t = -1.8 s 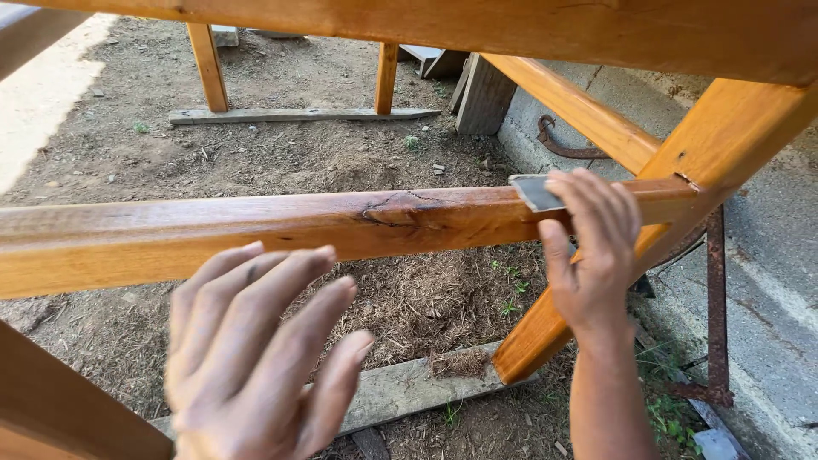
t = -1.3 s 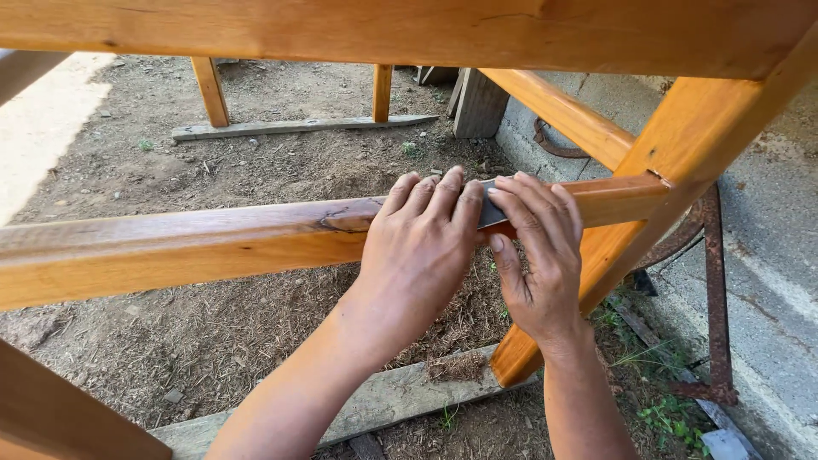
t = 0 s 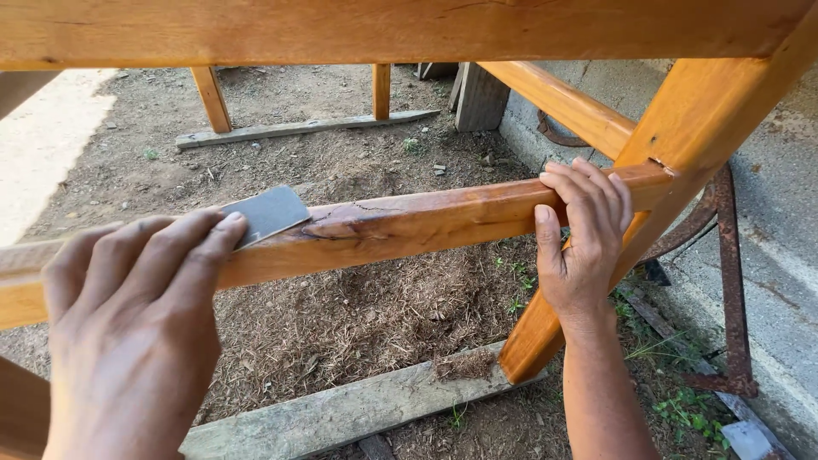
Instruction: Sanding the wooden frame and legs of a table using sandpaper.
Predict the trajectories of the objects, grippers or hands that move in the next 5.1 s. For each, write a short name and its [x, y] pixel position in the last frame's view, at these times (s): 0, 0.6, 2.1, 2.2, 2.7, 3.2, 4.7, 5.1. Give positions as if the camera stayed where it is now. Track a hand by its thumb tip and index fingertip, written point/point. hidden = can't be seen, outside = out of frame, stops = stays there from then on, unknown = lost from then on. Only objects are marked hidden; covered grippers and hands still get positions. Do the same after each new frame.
gray folded sandpaper: [245, 220] [382, 206] [32, 244] [116, 235] [198, 228] outside outside [32, 251]
left hand: [205, 272]/[236, 215] [414, 267]/[395, 194] [118, 297]/[36, 261] [213, 282]/[111, 223] [280, 283]/[202, 215] [100, 285]/[15, 260] outside [122, 296]/[22, 252]

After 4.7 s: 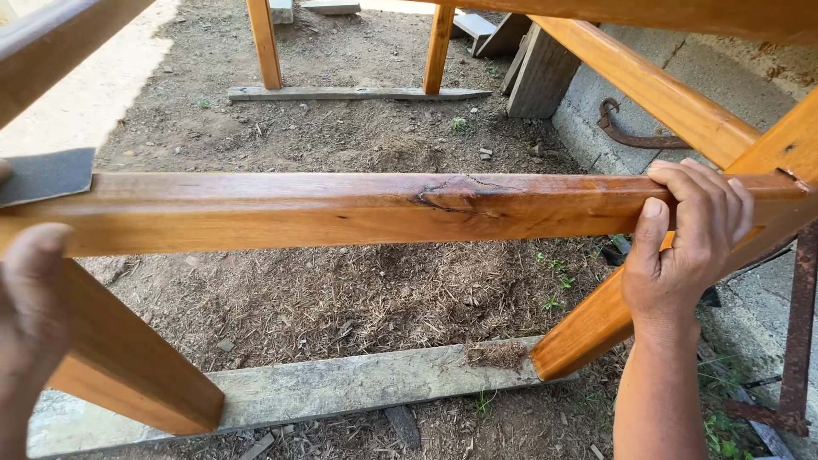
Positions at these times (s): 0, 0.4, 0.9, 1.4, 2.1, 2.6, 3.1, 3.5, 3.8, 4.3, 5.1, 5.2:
gray folded sandpaper: [32, 179] [149, 181] [195, 188] [138, 173] [75, 156] [221, 192] [41, 163] [93, 184] [324, 184] [112, 180] [197, 191] [171, 190]
left hand: [77, 236]/[45, 203] [226, 240]/[138, 181] [279, 260]/[189, 184] unknown
right hand: [656, 194]/[650, 179] [654, 196]/[651, 178] [648, 198]/[650, 178] [646, 197]/[651, 177] [644, 205]/[650, 179] [645, 205]/[652, 179] [641, 208]/[647, 180] [645, 208]/[649, 183] [646, 205]/[650, 183] [644, 207]/[651, 183] stops

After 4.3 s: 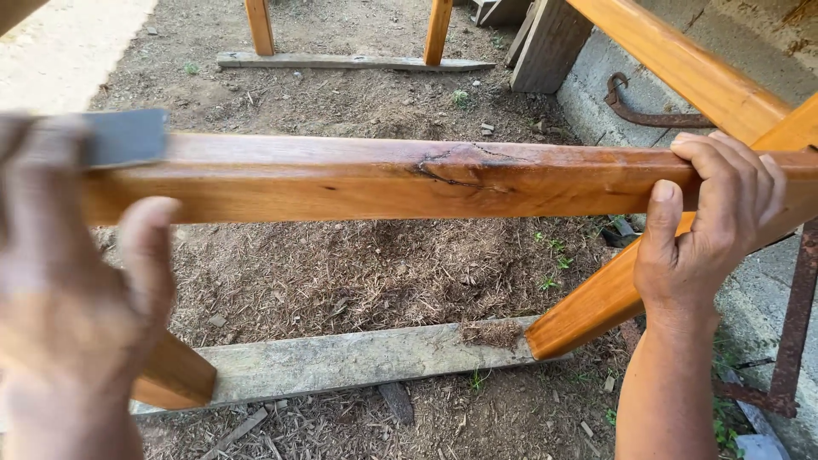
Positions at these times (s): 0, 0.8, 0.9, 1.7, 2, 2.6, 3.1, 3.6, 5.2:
gray folded sandpaper: [87, 139] [185, 154] [155, 152] [497, 154] [657, 157] [751, 146] [664, 156] [496, 148] [43, 123]
left hand: [144, 221]/[81, 159] [276, 234]/[171, 134] [234, 234]/[147, 144] [567, 230]/[492, 142] [716, 223]/[664, 143] [768, 201]/[764, 135] [693, 215]/[663, 135] [534, 201]/[494, 141] [84, 122]/[21, 109]
right hand: [666, 189]/[672, 164] [665, 192]/[673, 161] [665, 189]/[675, 162] outside outside outside outside [798, 215]/[814, 182] unknown

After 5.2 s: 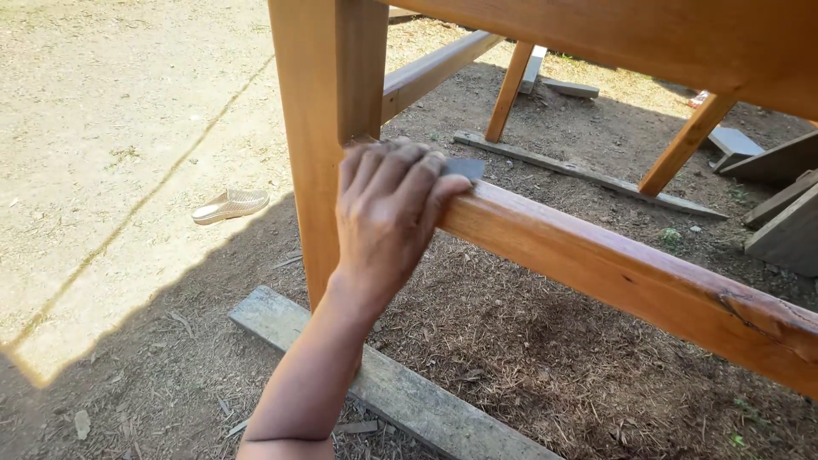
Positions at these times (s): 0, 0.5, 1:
gray folded sandpaper: [441, 167] [443, 179] [457, 185]
left hand: [462, 173]/[435, 157] [469, 187]/[443, 170] [492, 194]/[460, 177]

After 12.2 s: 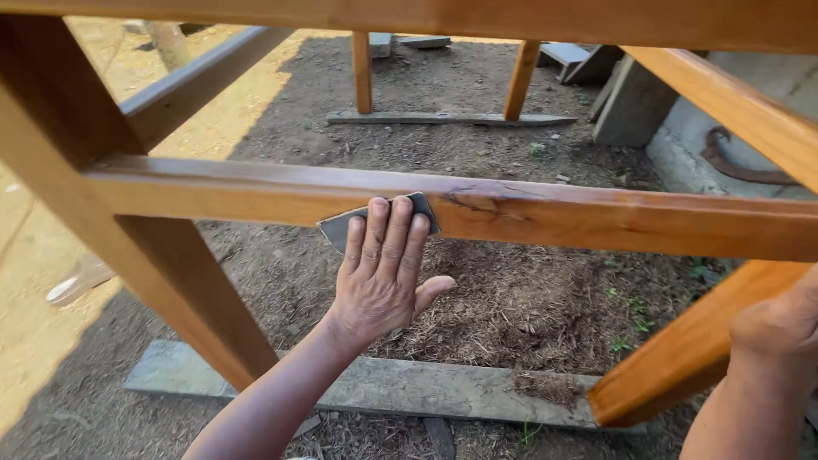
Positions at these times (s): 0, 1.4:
gray folded sandpaper: [378, 222] [747, 235]
left hand: [450, 280]/[415, 213] [759, 298]/outside
right hand: outside/[788, 248] outside

